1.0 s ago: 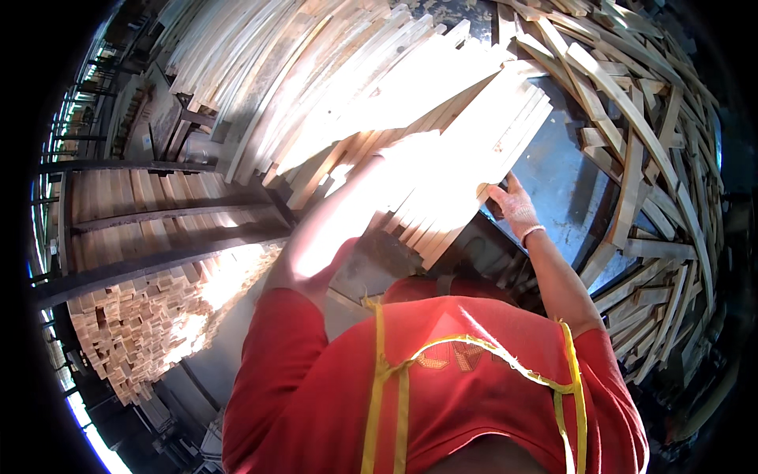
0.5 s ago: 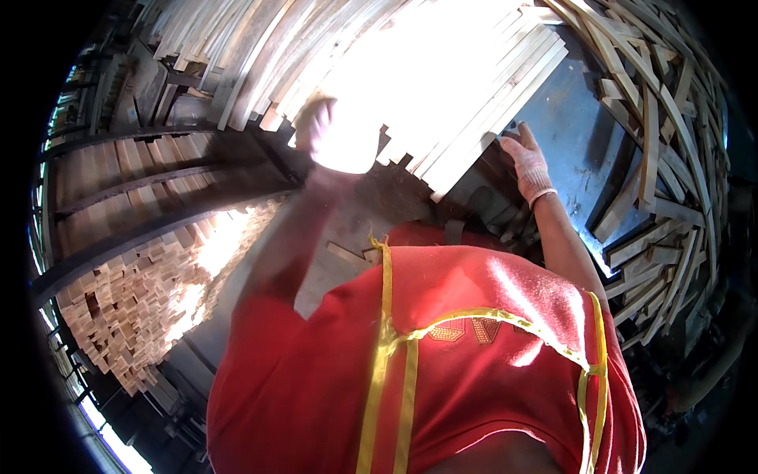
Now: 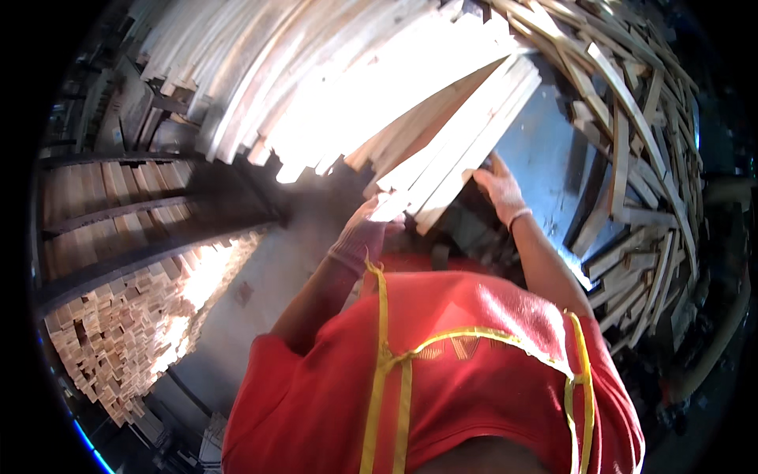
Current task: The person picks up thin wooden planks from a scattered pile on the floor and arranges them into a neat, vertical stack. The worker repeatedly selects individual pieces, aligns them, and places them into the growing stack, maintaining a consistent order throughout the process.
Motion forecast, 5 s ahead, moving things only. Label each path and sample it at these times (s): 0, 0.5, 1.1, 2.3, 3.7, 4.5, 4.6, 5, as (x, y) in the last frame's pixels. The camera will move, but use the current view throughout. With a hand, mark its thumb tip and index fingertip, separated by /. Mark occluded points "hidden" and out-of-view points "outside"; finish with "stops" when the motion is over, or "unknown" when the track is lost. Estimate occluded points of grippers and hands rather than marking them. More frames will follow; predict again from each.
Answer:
bunch of thin pale wooden planks: (450, 136) (445, 113) (349, 52) (261, 55) (277, 35) (260, 23) (247, 33) (247, 27)
left hand: (401, 194)/(409, 195) (462, 145)/(452, 113) (333, 97)/(307, 75) (210, 127)/(222, 123) (249, 71)/(227, 56) (234, 19)/(223, 27) (229, 31)/(216, 39) (201, 136)/(191, 136)
right hand: (478, 175)/(479, 153) (489, 155)/(485, 137) (365, 66)/(390, 38) (285, 49)/(309, 15) (276, 53)/(304, 34) (238, 43)/(258, 41) (236, 48)/(252, 42) (401, 102)/(423, 93)

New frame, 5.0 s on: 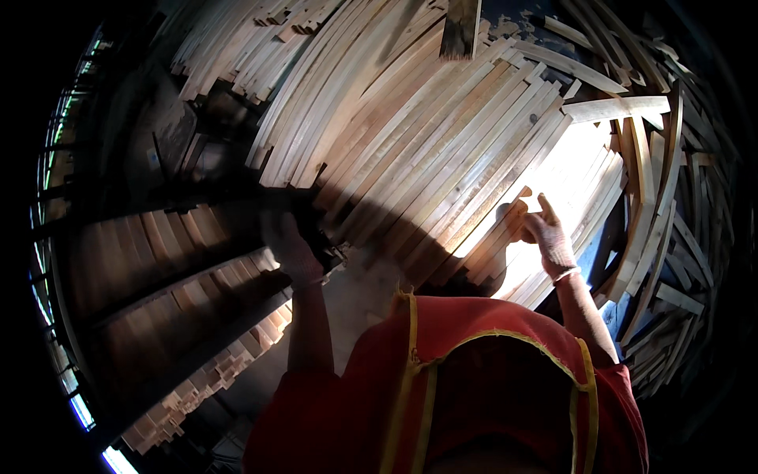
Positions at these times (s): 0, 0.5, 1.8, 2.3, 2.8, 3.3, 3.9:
wide flat wooden plank: (462, 24) (462, 24) (636, 305) (631, 315) hidden hidden hidden
bunch of thin pale wooden planks: (420, 154) (420, 154) (420, 154) (420, 154) (420, 154) (433, 143) (478, 152)
left hand: (285, 210)/(269, 204) (311, 195)/(325, 192) (563, 206)/(596, 170) (546, 259)/(570, 231) (524, 260)/(533, 226) (320, 188)/(318, 191) (405, 158)/(391, 152)
right hand: (524, 212)/(536, 191) (486, 202)/(491, 194) (596, 352)/(593, 341) (615, 339)/(613, 314) (666, 240)/(665, 216) (475, 207)/(461, 208) (528, 197)/(531, 200)

